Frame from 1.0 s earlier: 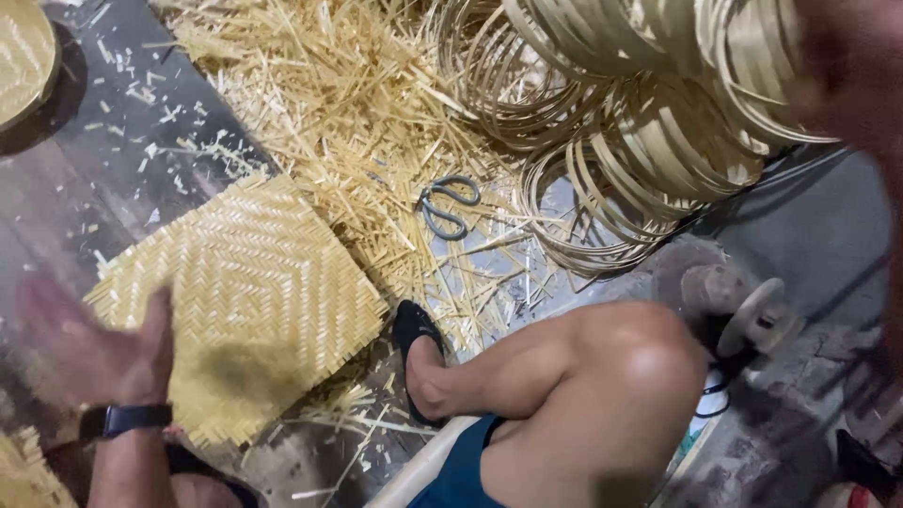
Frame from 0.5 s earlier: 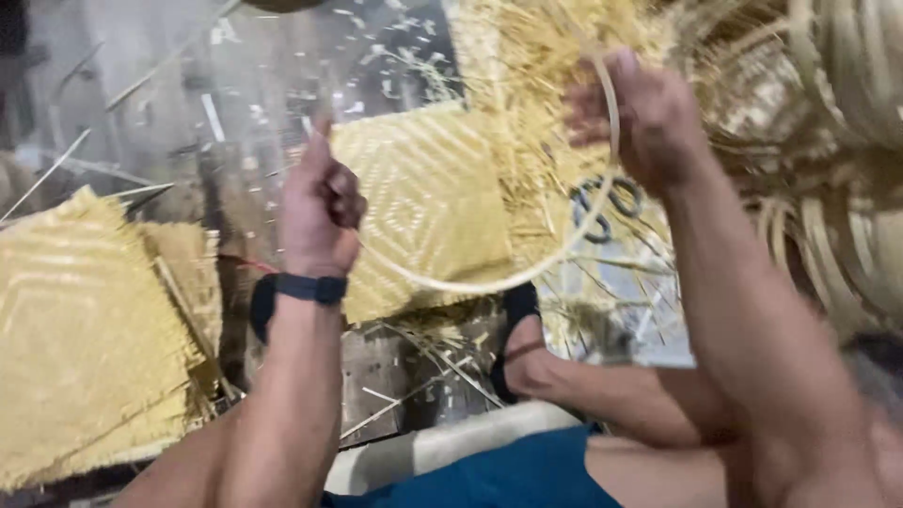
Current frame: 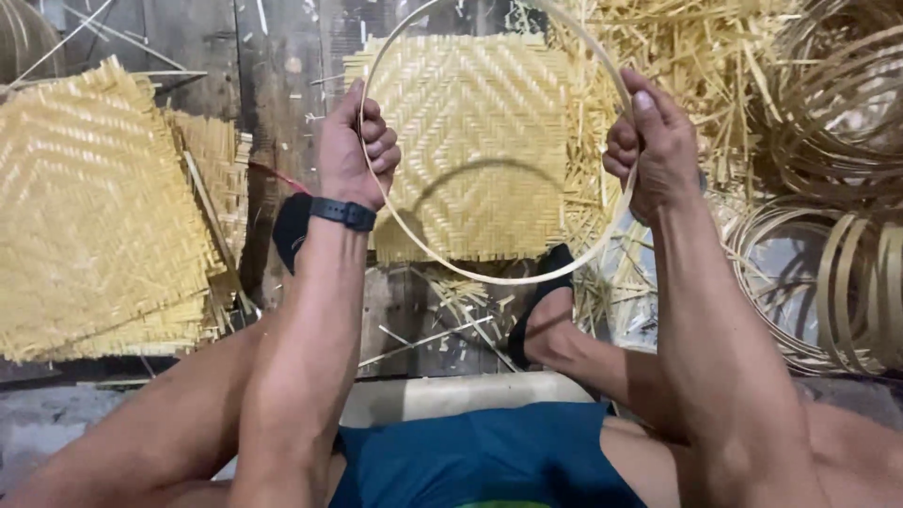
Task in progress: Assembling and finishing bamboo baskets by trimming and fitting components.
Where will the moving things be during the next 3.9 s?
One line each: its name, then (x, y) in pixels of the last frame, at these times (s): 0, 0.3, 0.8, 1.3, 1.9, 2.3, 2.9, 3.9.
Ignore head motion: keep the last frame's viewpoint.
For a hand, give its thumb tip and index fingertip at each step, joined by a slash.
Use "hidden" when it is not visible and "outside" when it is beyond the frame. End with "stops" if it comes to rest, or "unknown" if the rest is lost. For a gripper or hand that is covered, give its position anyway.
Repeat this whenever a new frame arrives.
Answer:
round bamboo hoop: (497, 137) (460, 115) (453, 141) (459, 152) (459, 153) (467, 153) (467, 163) (456, 158)
left hand: (357, 81)/(371, 109) (322, 91)/(341, 112) (361, 150)/(352, 139) (369, 164)/(359, 160) (369, 167)/(358, 159) (466, 55)/(462, 42) (461, 51)/(448, 75) (356, 83)/(358, 90)
right hand: (640, 92)/(624, 72) (577, 111)/(579, 93) (544, 142)/(550, 136) (548, 152)/(554, 149) (551, 156)/(557, 148) (425, 254)/(425, 194) (492, 64)/(486, 87) (649, 46)/(635, 74)

